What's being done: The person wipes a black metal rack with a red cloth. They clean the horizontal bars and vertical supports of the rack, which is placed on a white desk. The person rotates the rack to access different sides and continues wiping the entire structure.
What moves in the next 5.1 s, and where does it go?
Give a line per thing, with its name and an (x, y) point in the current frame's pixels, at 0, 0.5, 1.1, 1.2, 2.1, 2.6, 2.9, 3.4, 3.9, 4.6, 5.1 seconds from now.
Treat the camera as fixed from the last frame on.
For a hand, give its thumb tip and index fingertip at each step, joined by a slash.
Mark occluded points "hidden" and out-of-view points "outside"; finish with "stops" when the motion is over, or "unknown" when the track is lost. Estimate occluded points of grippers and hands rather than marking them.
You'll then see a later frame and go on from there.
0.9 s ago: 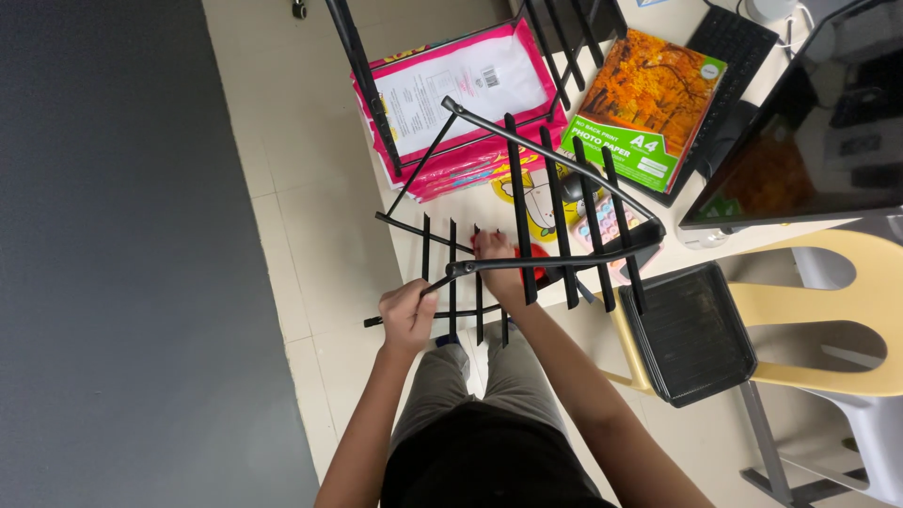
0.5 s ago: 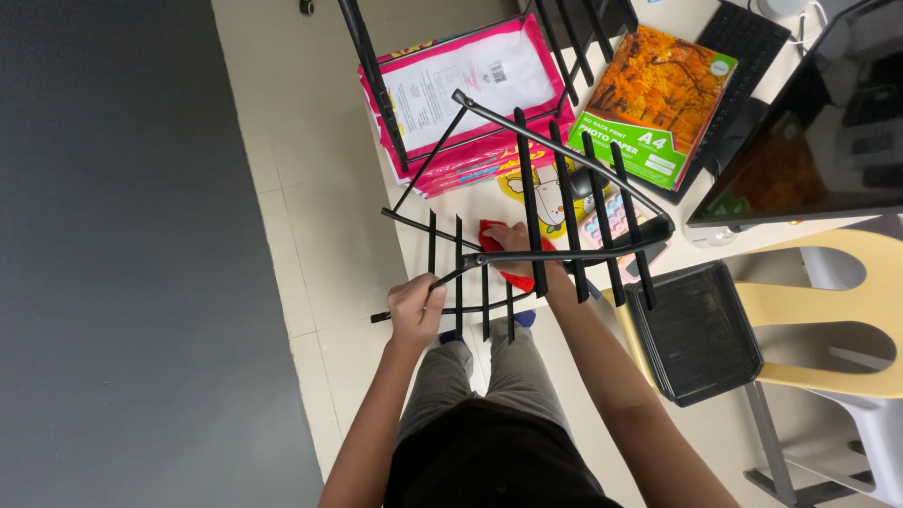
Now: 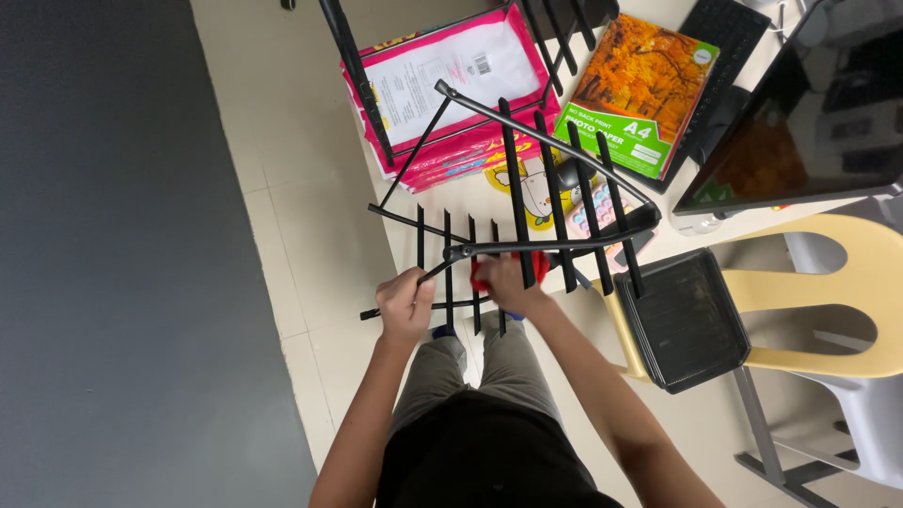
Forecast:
black metal rack: (509, 213) (509, 216) (507, 211) (503, 211) (501, 213) (499, 213) (500, 214) (485, 216) (494, 224) (476, 216) (459, 224)
red cloth: (516, 270) (534, 267) (536, 313) (532, 293) (558, 311) (557, 313) (555, 316) (538, 272) (546, 279) (546, 303) (550, 270)
left hand: (431, 276)/(426, 283) (427, 278)/(423, 283) (425, 275)/(422, 284) (422, 276)/(419, 285) (425, 278)/(421, 285) (422, 278)/(419, 287) (422, 279)/(419, 288) (409, 284)/(407, 293) (412, 290)/(411, 295) (396, 292)/(403, 301) (358, 304)/(380, 312)
right hand: (492, 290)/(480, 279) (477, 254)/(480, 251) (488, 319)/(483, 313) (487, 295)/(480, 290) (512, 315)/(506, 311) (510, 315)/(503, 301) (503, 319)/(499, 295) (488, 249)/(482, 226) (499, 226)/(495, 218) (553, 280)/(575, 259) (547, 258)/(553, 227)

